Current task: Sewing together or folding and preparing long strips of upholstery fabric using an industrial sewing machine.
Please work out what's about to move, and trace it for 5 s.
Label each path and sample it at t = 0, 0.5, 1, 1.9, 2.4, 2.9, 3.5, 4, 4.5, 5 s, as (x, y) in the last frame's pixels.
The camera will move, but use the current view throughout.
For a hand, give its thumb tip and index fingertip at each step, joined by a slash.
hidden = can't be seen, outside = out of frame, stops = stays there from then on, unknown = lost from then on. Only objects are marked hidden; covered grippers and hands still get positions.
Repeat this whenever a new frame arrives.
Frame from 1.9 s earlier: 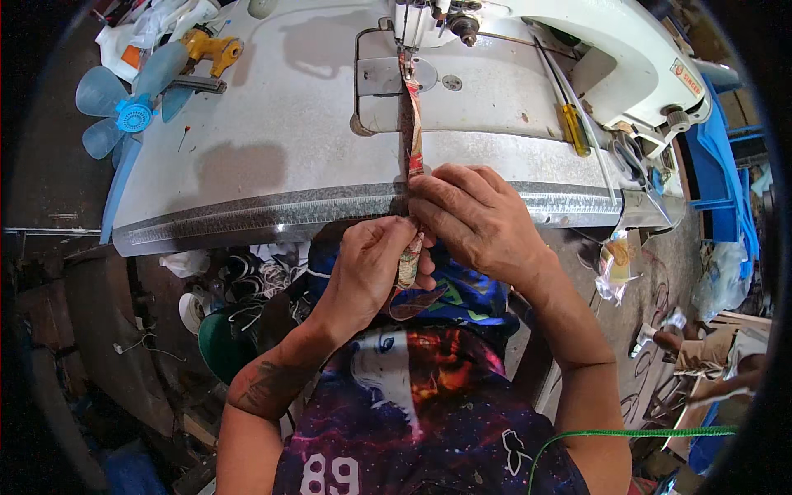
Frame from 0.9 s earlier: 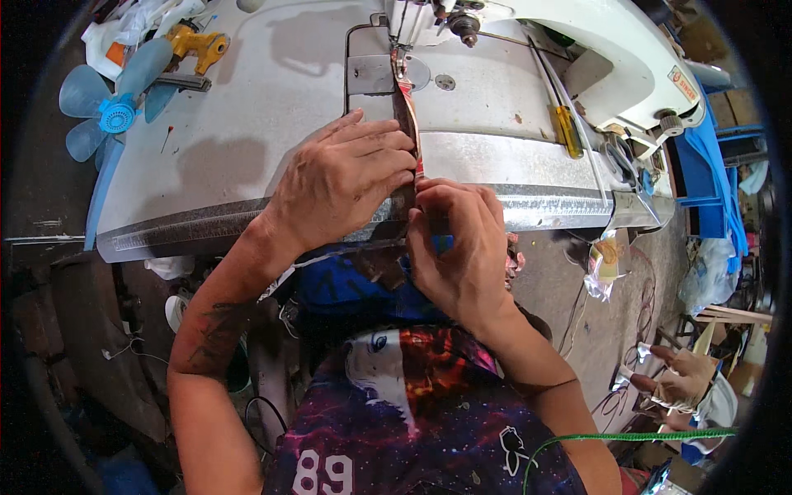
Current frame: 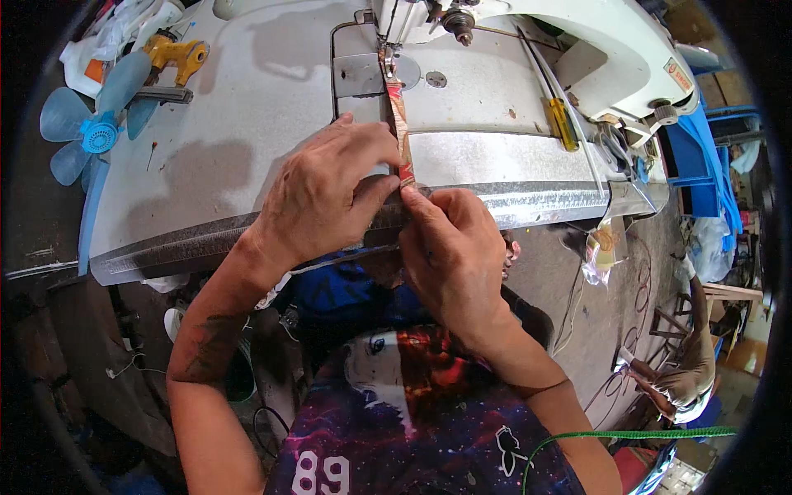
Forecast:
red patterned fabric strip: (406, 171) (400, 156) (400, 158) (403, 157) (398, 161) (400, 152) (399, 139) (394, 136) (386, 159) (384, 154)
white piping cord: (353, 254) hidden hidden hidden (364, 248) (370, 246) (366, 247) (360, 247) (355, 243) (351, 239)
left hand: (388, 182)/(397, 163) (380, 212)/(396, 188) (396, 237)/(410, 224) (392, 199)/(401, 183) (385, 132)/(391, 104) (395, 136)/(394, 108) (391, 125)/(394, 96) (390, 112)/(389, 86) (373, 113)/(392, 94) (367, 110)/(390, 88)
right hand: (419, 230)/(409, 190) (435, 229)/(409, 191) (436, 230)/(412, 197) (422, 216)/(408, 188) (411, 216)/(407, 191) (413, 212)/(410, 192) (404, 207)/(407, 185) (400, 187)/(402, 167) (398, 170)/(405, 154) (395, 153)/(405, 138)

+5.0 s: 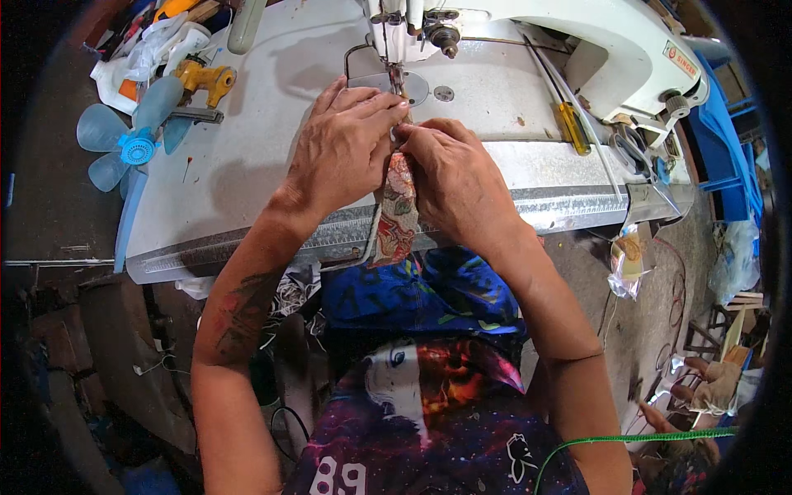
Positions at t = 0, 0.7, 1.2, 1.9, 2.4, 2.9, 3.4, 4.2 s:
red patterned fabric strip: (398, 167) (405, 145) (401, 117) (391, 154) (391, 177) (419, 181) (431, 198) (434, 198)
white piping cord: (369, 247) (374, 234) (377, 217) (382, 186) (356, 226) (405, 210) (420, 220) (431, 224)
left hand: (382, 127)/(402, 105) (387, 122)/(393, 101) (393, 183)/(384, 166) (385, 236)/(379, 220) (362, 275)/(346, 278) (395, 284)/(402, 276) (418, 273)/(403, 272) (423, 265)/(412, 260)
right hand: (407, 166)/(416, 152) (412, 138)/(403, 115) (434, 138)/(421, 113) (449, 269)/(426, 272) (426, 258)/(441, 232) (429, 276)/(419, 287) (443, 255)/(438, 255) (446, 253)/(434, 263)

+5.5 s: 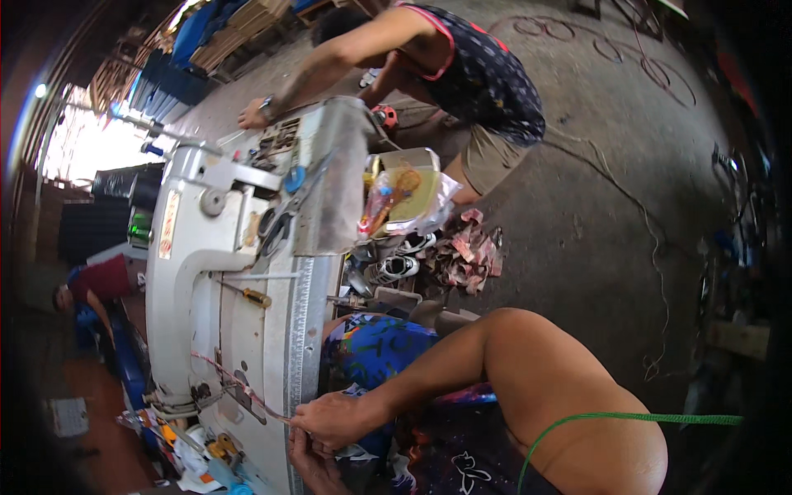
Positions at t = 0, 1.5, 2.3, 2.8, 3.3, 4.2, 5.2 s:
red patterned fabric strip: (275, 416) (249, 398) (286, 391) (285, 394) (286, 400) (277, 404) (277, 402)
white piping cord: hidden hidden (294, 395) (292, 398) (327, 465) (319, 472) (317, 440)
left hand: (294, 428)/(304, 419) (276, 439)/(286, 433) (324, 409)/(331, 403) (319, 414)/(321, 406) (327, 418)/(324, 406) (304, 427)/(312, 416) (262, 398)/(257, 388)
right hand: (319, 439)/(299, 423) (306, 423)/(303, 418) (310, 396)/(322, 393) (306, 409)/(306, 395) (317, 411)/(292, 411) stops

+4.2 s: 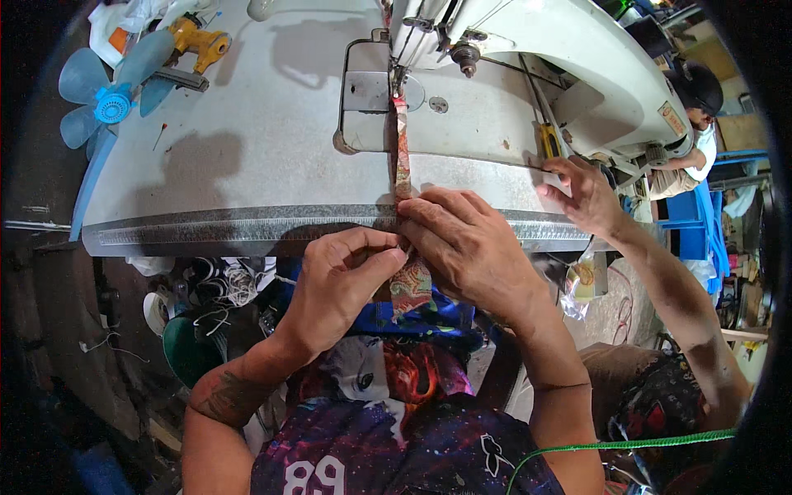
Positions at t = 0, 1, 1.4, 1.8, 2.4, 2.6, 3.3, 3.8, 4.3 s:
red patterned fabric strip: (403, 179) (398, 173) (398, 166) (397, 169) (396, 163) (397, 161) (391, 155) (370, 154) (386, 160)
white piping cord: (282, 280) (350, 258) (360, 257) (359, 256) (351, 255) (344, 261) (337, 264) (336, 260) (334, 257)
left hand: (402, 254)/(403, 248) (387, 137)/(396, 123) (392, 154)/(392, 129) (393, 155)/(395, 127) (394, 138)/(395, 117) (393, 135)/(397, 113) (390, 117)/(395, 98) (371, 118)/(381, 108) (385, 126)/(388, 111)
right hand: (426, 256)/(408, 226) (410, 252)/(406, 222) (412, 245)/(409, 217) (401, 244)/(401, 217) (399, 235)/(399, 206) (400, 230)/(401, 199) (397, 205)/(400, 177) (357, 202)/(377, 160) (391, 194)/(398, 170)

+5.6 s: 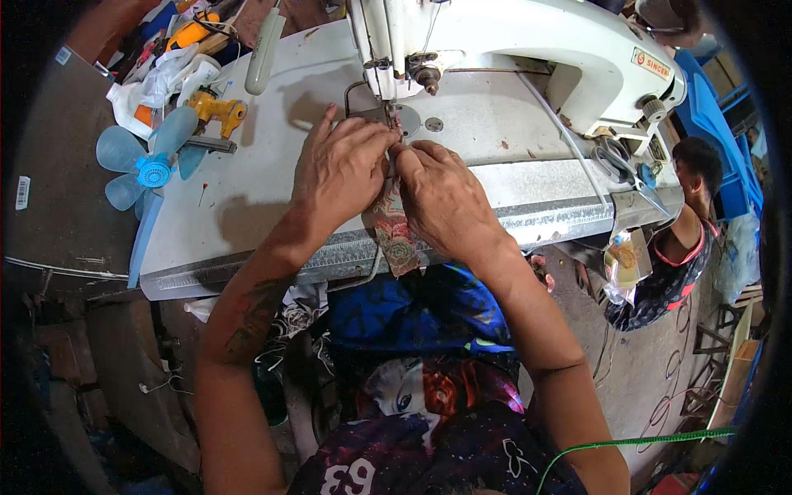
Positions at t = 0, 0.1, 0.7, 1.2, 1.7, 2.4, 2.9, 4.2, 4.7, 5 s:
red patterned fabric strip: (391, 198) (390, 198) (397, 192) (395, 153) (404, 192) (422, 197) (415, 199) (412, 198) stops
white piping cord: (374, 266) (373, 266) (374, 261) (381, 237) (390, 206) (431, 224) (343, 309) (419, 296) (417, 293) (384, 301)
left hand: (376, 152)/(395, 133) (377, 151)/(394, 132) (378, 160)/(383, 142) (343, 252)/(340, 235) (375, 264)/(378, 237) (406, 257)/(423, 259) (418, 254)/(427, 251) (413, 253)/(426, 261) (417, 250)/(432, 259) (388, 160)/(387, 144)
right hand: (408, 180)/(406, 164) (407, 180)/(406, 163) (407, 174)/(408, 151) (370, 207)/(382, 178) (418, 248)/(415, 236) (441, 253)/(441, 240) (437, 276)/(437, 246) (440, 256)/(421, 231) (435, 256)/(417, 232) (428, 258)/(413, 232)

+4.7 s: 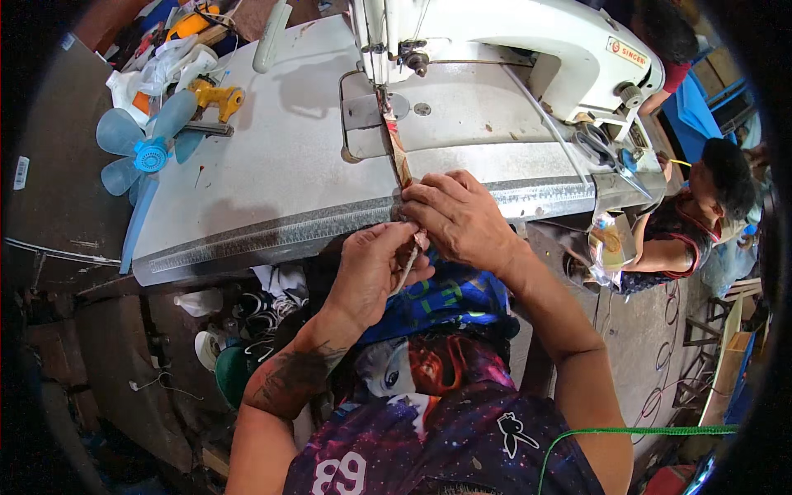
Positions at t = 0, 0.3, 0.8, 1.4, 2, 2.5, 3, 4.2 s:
red patterned fabric strip: (402, 167) (402, 169) (401, 172) (400, 169) (399, 166) (398, 160) (397, 152) (389, 128)
white piping cord: (407, 266) (375, 273) (364, 264) (361, 263) (359, 258) (362, 251) (365, 246) (364, 221)
left hand: (407, 224)/(421, 234) (380, 140)/(379, 126) (393, 155)/(392, 129) (396, 156)/(393, 132) (392, 153)/(389, 132) (390, 145)/(389, 122) (389, 137)/(387, 114) (376, 151)/(386, 118)
right hand: (424, 231)/(407, 207) (417, 232)/(402, 207) (413, 230)/(404, 207) (415, 232)/(408, 206) (409, 229)/(405, 208) (408, 219)/(406, 200) (406, 209)/(405, 188) (392, 162)/(396, 147)

